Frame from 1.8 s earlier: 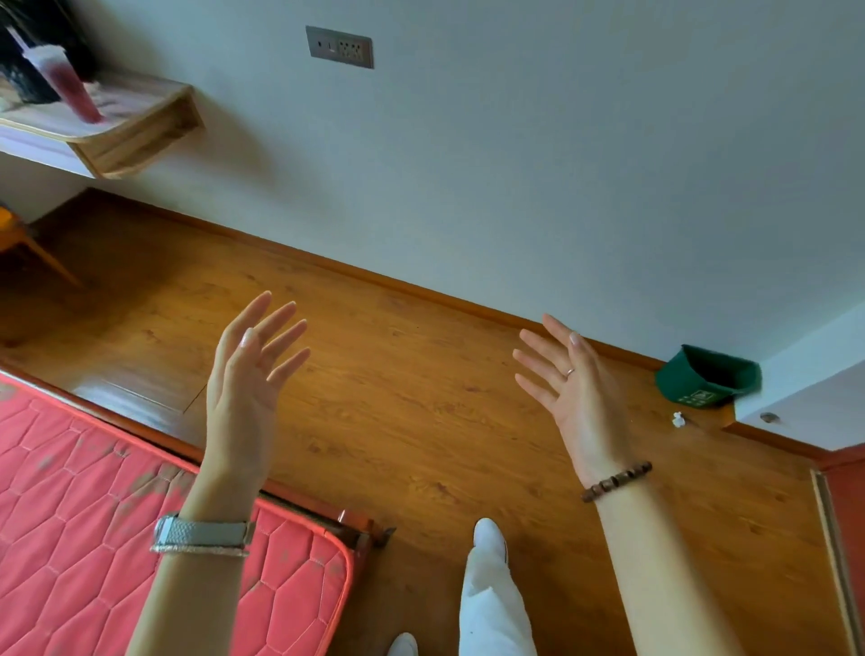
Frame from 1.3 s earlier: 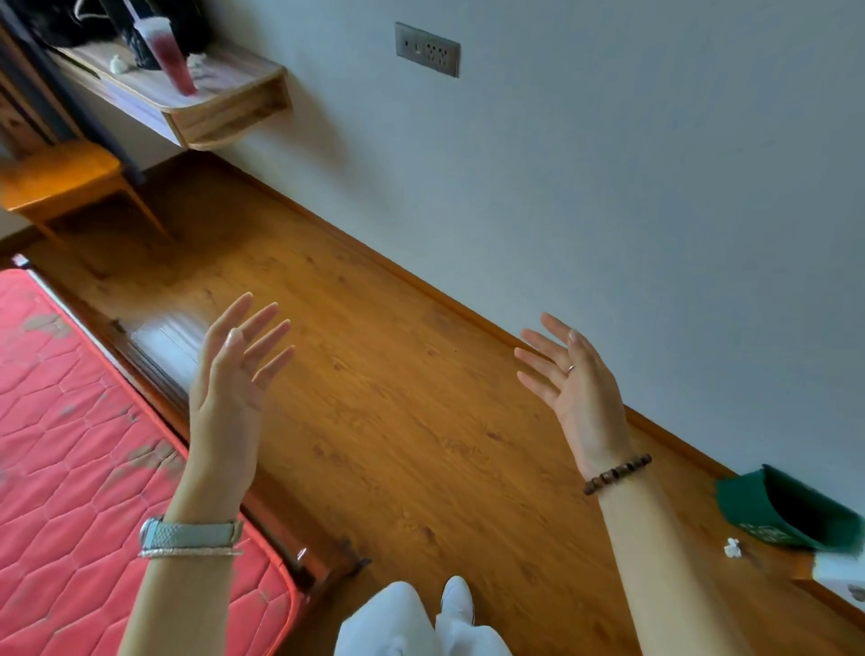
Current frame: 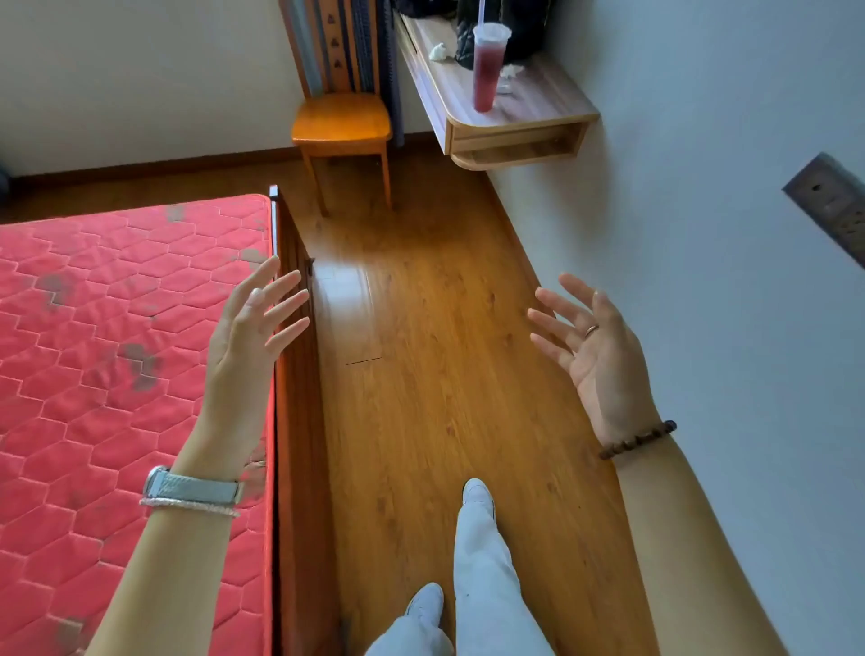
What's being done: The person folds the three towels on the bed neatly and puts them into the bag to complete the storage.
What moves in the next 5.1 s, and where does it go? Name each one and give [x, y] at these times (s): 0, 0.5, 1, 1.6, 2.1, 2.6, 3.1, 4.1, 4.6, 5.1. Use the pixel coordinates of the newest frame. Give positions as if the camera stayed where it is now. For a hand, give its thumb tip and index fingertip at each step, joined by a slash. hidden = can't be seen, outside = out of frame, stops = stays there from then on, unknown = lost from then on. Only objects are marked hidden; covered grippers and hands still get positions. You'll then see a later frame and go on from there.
left hand: [264, 288]/[279, 260] [295, 175]/[295, 171] [244, 153]/[245, 147] [142, 30]/[150, 57] outside/[134, 2] outside outside outside unknown
right hand: [591, 292]/[558, 276] [536, 140]/[504, 143] [462, 89]/[436, 98] outside/[325, 7] outside outside outside outside outside outside

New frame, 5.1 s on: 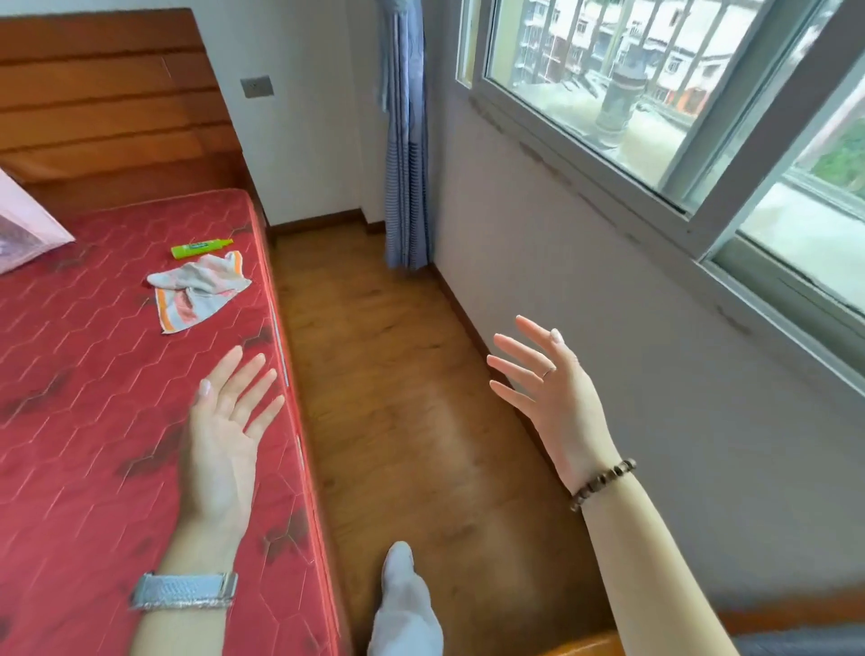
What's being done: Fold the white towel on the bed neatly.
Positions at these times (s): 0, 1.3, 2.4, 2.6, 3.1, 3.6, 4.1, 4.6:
left hand: [206, 378]/[239, 345] [177, 151]/[196, 149] [126, 104]/[138, 102] [108, 99]/[119, 99] [80, 112]/[86, 111] [116, 178]/[117, 181] [178, 246]/[176, 252] [188, 278]/[185, 283]
right hand: [545, 330]/[515, 317] [351, 114]/[339, 124] [230, 42]/[222, 58] [214, 38]/[207, 55] [171, 55]/[160, 66] [145, 126]/[146, 136] [186, 216]/[191, 224] [202, 249]/[203, 252]

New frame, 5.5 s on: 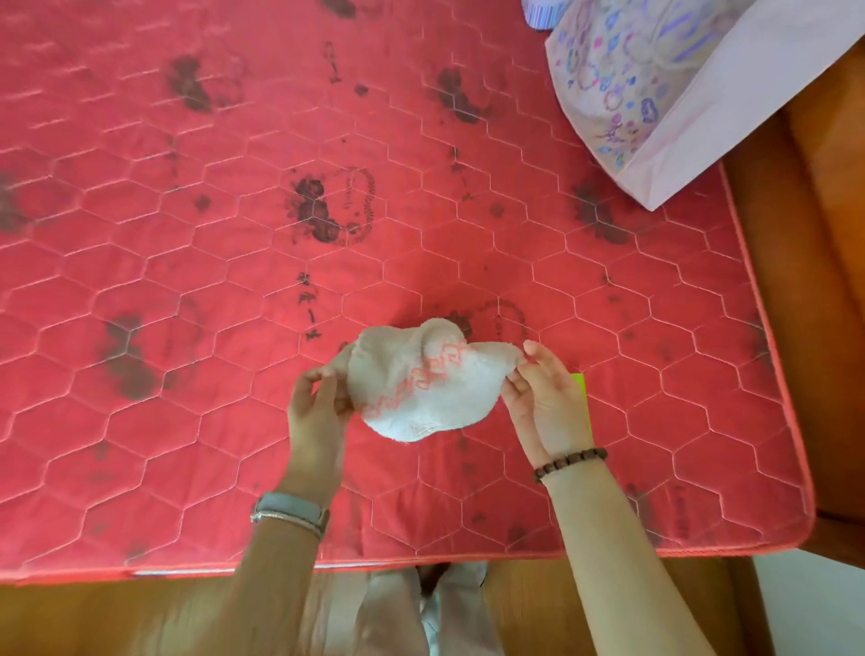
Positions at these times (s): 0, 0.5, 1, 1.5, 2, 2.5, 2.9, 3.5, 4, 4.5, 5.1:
white towel with orange stripes: [422, 379] [384, 341] [392, 356] [405, 352] [395, 311] [406, 175] outside outside [409, 321] [409, 369] [406, 350]
left hand: [331, 376]/[337, 377] [256, 381]/[250, 377] [305, 394]/[321, 378] [378, 336]/[370, 310] [202, 150]/[196, 159] outside unknown
right hand: [514, 361]/[519, 347] [470, 316]/[472, 305] [384, 401]/[400, 380] [398, 339]/[394, 337] [434, 309]/[442, 307] outside unknown

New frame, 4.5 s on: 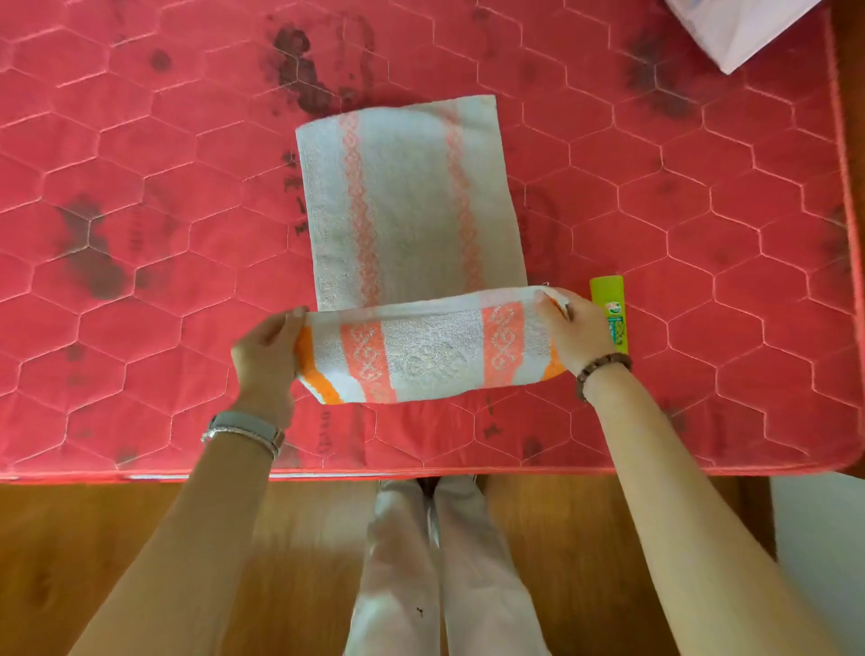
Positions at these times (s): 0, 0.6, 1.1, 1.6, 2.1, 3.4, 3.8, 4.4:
white towel with orange stripes: [419, 271] [415, 248] [414, 247] [415, 245] [414, 261] [412, 262] [412, 236] [410, 228]
left hand: [300, 311]/[298, 304] [310, 235]/[311, 238] [314, 232]/[314, 234] [333, 315]/[317, 306] [322, 385]/[303, 376] [299, 321]/[303, 319] [295, 190]/[304, 214] [297, 154]/[302, 184]
right hand: [539, 294]/[528, 290] [507, 222]/[518, 241] [500, 219]/[500, 227] [518, 299]/[532, 285] [530, 369]/[535, 361] [533, 293]/[530, 290] [523, 179]/[527, 180] [506, 154]/[511, 153]

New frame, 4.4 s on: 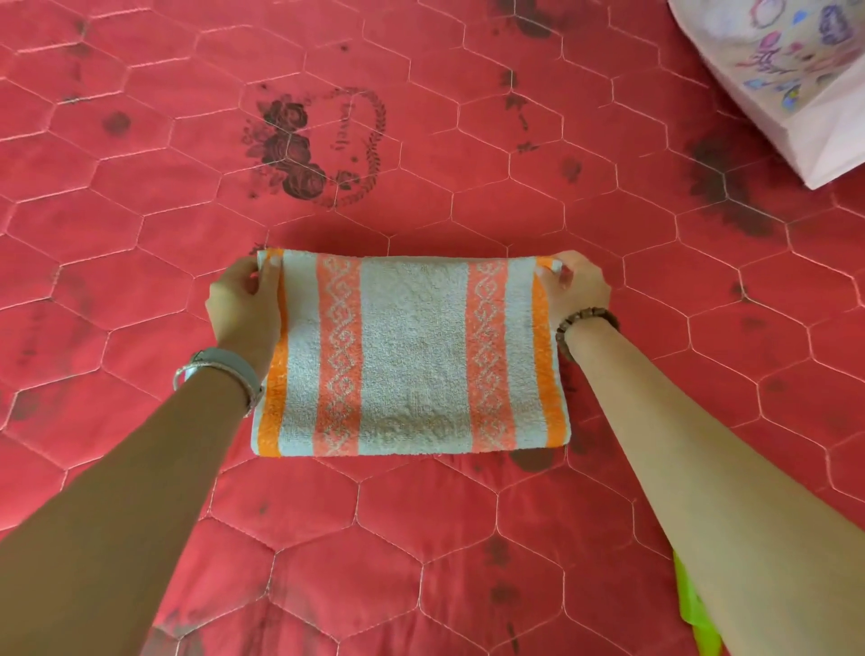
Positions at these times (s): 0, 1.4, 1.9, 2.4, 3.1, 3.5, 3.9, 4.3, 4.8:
white towel with orange stripes: [412, 354] [412, 347] [410, 374] [409, 404] [397, 579] [399, 595] [447, 604] [473, 588] [489, 577]
left hand: [267, 254]/[271, 289] [407, 386]/[396, 332] unknown
right hand: [545, 268]/[549, 265] [410, 383]/[424, 331] unknown

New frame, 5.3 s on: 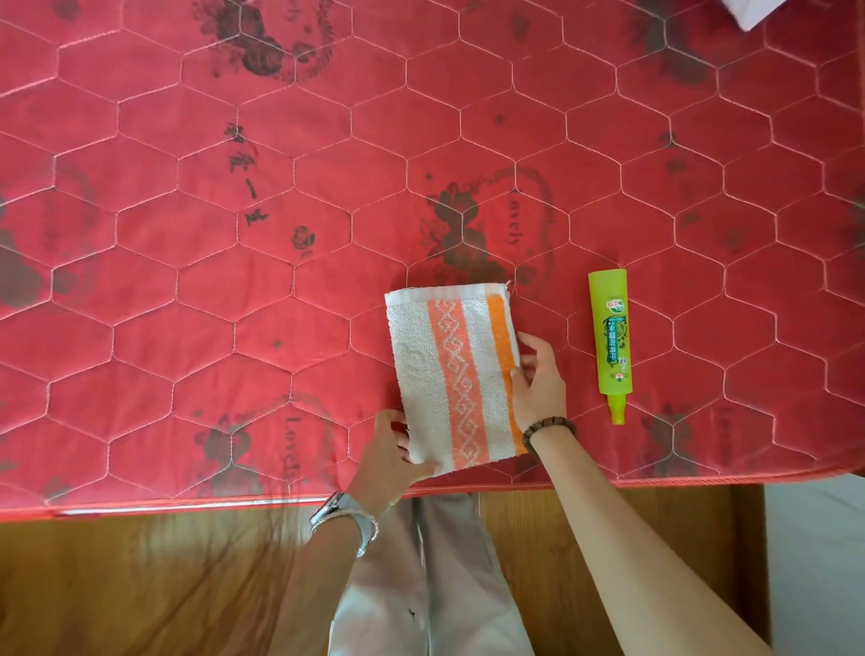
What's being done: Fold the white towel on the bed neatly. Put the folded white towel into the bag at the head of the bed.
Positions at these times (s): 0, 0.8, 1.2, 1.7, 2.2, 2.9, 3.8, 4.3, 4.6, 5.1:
white towel with orange stripes: [454, 376] [456, 359] [452, 364] [453, 363] [456, 362] [453, 363] [453, 366] [448, 363] [450, 342] [507, 157]
left hand: [441, 469]/[409, 420] [401, 447]/[390, 413] [385, 449]/[377, 415] [423, 422]/[423, 383] [448, 371]/[445, 324] [443, 414]/[436, 367] [418, 358]/[407, 382] [406, 350]/[405, 367] [389, 308]/[392, 329] unknown
right hand: [519, 368]/[521, 336] [501, 391]/[514, 359] [496, 395]/[515, 358] [491, 381]/[506, 342] [464, 350]/[467, 304] [455, 400]/[466, 354] [493, 368]/[499, 374] [485, 352]/[484, 357] [500, 322]/[513, 330] unknown

